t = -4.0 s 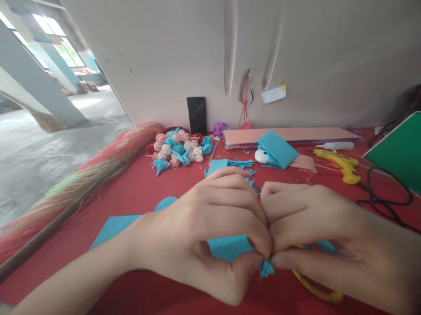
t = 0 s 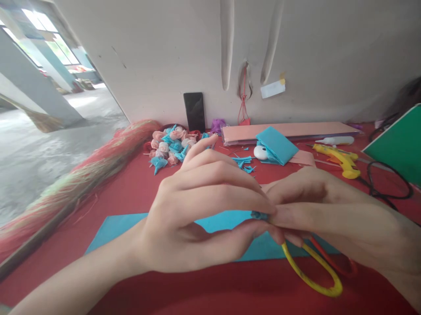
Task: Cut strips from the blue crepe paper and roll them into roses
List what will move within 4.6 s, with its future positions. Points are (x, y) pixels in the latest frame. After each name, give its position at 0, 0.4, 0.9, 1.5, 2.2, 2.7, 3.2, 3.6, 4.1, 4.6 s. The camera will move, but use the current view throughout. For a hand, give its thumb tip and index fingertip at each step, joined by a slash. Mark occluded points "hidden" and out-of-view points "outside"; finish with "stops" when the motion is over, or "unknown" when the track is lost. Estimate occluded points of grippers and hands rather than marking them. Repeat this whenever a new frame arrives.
small blue crepe paper rose: (260, 216) (259, 213) (261, 212) (264, 211) (259, 205) (261, 211) (255, 213) (261, 210) (262, 213) (275, 209)
left hand: (263, 210)/(271, 216) (260, 210)/(279, 204) (270, 206)/(274, 219) (263, 193)/(270, 223) (269, 213)/(268, 201) (266, 211)/(276, 202) (275, 219)/(265, 211) (273, 229)/(287, 219) (275, 221)/(273, 205) (269, 216)/(277, 192)
right hand: (260, 216)/(275, 249) (263, 215)/(276, 243) (259, 225)/(285, 256) (261, 220)/(288, 253) (261, 208)/(272, 231) (271, 202)/(272, 218) (274, 199)/(265, 218) unknown

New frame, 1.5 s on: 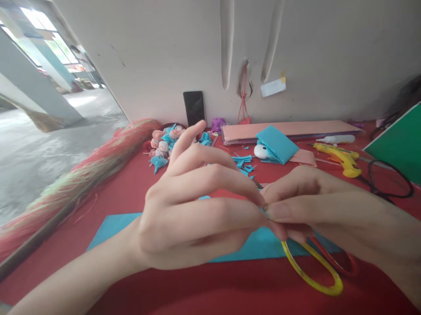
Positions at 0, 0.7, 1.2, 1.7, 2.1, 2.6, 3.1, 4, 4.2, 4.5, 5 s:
small blue crepe paper rose: (264, 209) (260, 203) (261, 209) (256, 211) (261, 208) (262, 211) (276, 207) (263, 185) (264, 193) (265, 208) (265, 204)
left hand: (264, 190)/(271, 221) (270, 211)/(269, 199) (266, 209)/(277, 199) (276, 218)/(266, 209) unknown
right hand: (262, 218)/(289, 252) (261, 207)/(273, 229) (272, 200)/(273, 216) (275, 197)/(266, 216) unknown

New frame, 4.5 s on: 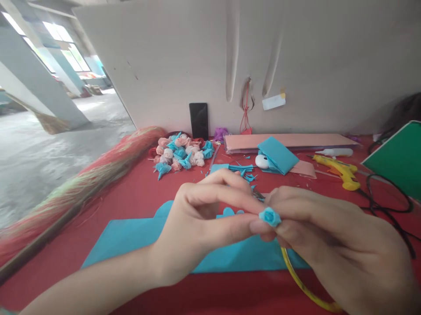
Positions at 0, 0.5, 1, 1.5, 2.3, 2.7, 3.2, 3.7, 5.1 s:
small blue crepe paper rose: (270, 217) (269, 213) (265, 204) (274, 217) (281, 255) (256, 205) (261, 217) (284, 233) hidden
left hand: (277, 230)/(290, 220) (285, 226)/(283, 222) (272, 216)/(269, 218) (279, 232)/(274, 236) unknown
right hand: (265, 212)/(265, 232) (273, 224)/(279, 238) (244, 232)/(239, 245) (287, 229)/(239, 248) unknown

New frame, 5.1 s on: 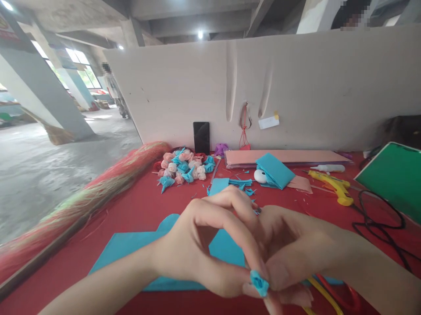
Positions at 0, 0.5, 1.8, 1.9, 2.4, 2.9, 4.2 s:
small blue crepe paper rose: (259, 283) (262, 248) (268, 230) (267, 229) (276, 228) (274, 248) (273, 257)
left hand: (285, 308)/(240, 278) (269, 265)/(261, 253) (271, 237)/(263, 239) (270, 238)/(263, 238) (260, 224)/(265, 235) (266, 239)/(268, 251) (272, 250)/(263, 256)
right hand: (265, 282)/(265, 298) (256, 259)/(255, 279) (276, 239)/(272, 244) (275, 237)/(271, 242) (262, 229)/(270, 251) (265, 250)/(270, 274) (266, 250)/(272, 265)

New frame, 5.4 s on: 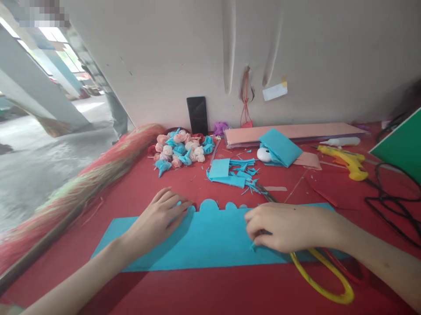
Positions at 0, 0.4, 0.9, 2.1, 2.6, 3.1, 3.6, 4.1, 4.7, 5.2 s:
small blue crepe paper rose: (254, 247) (251, 246) (250, 245) (299, 216) (309, 232) (321, 254) (328, 226) (327, 223) hidden (303, 178)
left hand: (186, 211)/(195, 208) (182, 214)/(191, 216) (188, 212)/(193, 212) (228, 206)/(252, 215) unknown
right hand: (259, 239)/(270, 249) (254, 238)/(265, 250) (252, 236)/(263, 249) (266, 249)/(245, 237) unknown

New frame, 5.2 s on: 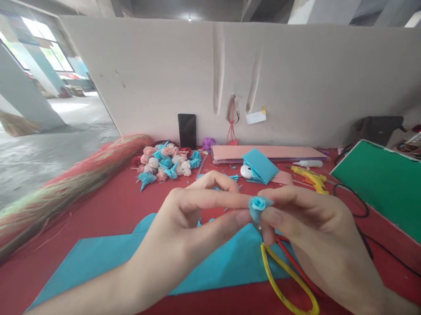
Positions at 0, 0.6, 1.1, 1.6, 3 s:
small blue crepe paper rose: (258, 206) (255, 216) (250, 210) (251, 214) (249, 216)
blue crepe paper petal: (257, 215) (259, 227) (256, 221) (255, 225) (253, 226)
left hand: (250, 213)/(274, 222) (259, 222)/(263, 224) (253, 214)/(256, 218) (251, 219)/(255, 217) (252, 225)/(264, 220)
right hand: (257, 212)/(255, 212) (252, 221)/(242, 215) (252, 214)/(258, 231) (234, 222)/(251, 229) (243, 223)/(250, 235)

